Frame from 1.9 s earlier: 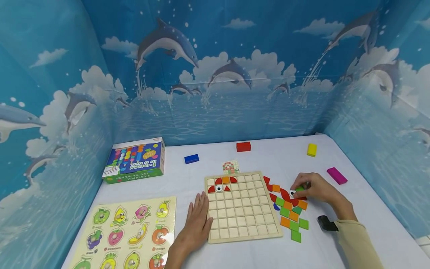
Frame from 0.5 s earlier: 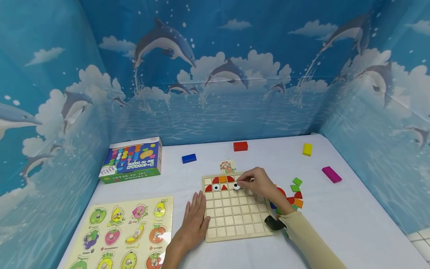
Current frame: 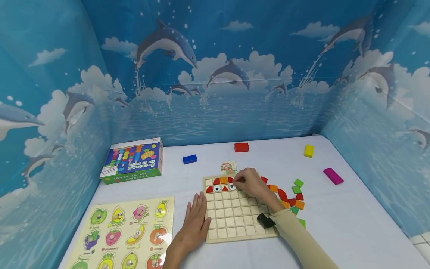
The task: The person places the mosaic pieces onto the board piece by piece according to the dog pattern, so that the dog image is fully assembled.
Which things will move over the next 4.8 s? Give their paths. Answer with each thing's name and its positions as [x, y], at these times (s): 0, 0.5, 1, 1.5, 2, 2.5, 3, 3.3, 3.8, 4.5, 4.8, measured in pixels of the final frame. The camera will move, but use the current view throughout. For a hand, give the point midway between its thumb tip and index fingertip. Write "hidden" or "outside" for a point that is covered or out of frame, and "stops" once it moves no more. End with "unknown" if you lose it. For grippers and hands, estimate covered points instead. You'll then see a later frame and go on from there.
right hand: [240, 184] [239, 185] [239, 187] [238, 190] [239, 189] [241, 188] [241, 186] [248, 181] [278, 178] [301, 184] [302, 186]

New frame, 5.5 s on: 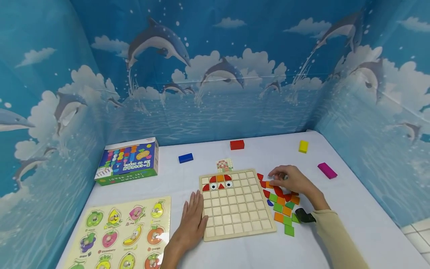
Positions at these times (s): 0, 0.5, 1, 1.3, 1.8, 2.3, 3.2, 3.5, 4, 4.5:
red quarter-circle tile: [260, 176] [260, 176] [262, 178] [263, 178] [264, 179] [265, 181] [246, 182] [239, 185] [236, 183] [235, 184]
right hand: [276, 180] [266, 177] [269, 179] [269, 180] [272, 180] [273, 182] [254, 186] [247, 186] [243, 184] [244, 184]

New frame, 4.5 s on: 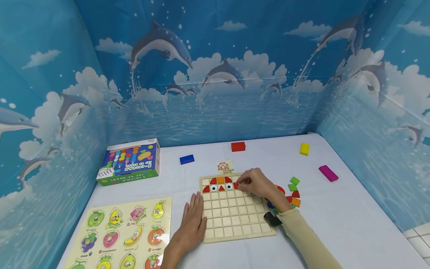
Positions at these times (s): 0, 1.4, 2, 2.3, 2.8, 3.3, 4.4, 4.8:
green square tile: [295, 181] [294, 181] [294, 181] [281, 178] [236, 187] [210, 196] stops
right hand: [244, 186] [301, 182] [301, 181] [288, 177] [244, 185] [217, 193] [215, 197] [240, 186]

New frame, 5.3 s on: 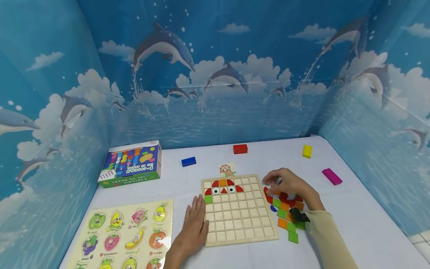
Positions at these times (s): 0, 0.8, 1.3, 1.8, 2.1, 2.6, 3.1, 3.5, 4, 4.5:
red quarter-circle tile: [266, 190] [267, 191] [267, 191] [267, 185] [250, 189] [221, 198] [217, 199] stops
right hand: [271, 187] [274, 190] [275, 190] [275, 184] [258, 186] [229, 195] [224, 196] [224, 196] [225, 197] [251, 192]

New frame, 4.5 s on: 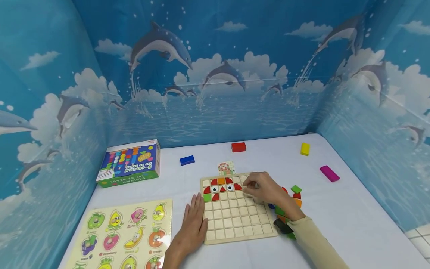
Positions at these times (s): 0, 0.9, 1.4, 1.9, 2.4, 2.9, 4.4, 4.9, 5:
red quarter-circle tile: [268, 197] [268, 196] [261, 190] [235, 196] [232, 195] stops
right hand: [250, 190] [273, 199] [267, 195] [242, 192] [239, 196] [241, 199] [261, 186] [296, 189] [299, 188]

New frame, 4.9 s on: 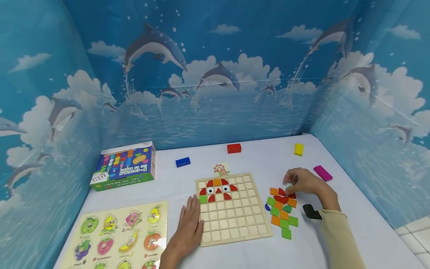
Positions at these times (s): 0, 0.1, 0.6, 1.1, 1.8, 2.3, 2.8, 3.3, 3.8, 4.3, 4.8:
green square tile: [290, 189] [290, 189] [289, 187] [288, 188] [276, 184] [252, 187] [237, 193] stops
right hand: [292, 189] [294, 189] [297, 189] [297, 189] [283, 183] [260, 185] [245, 190] [243, 192] [243, 192] [263, 182] [288, 190]

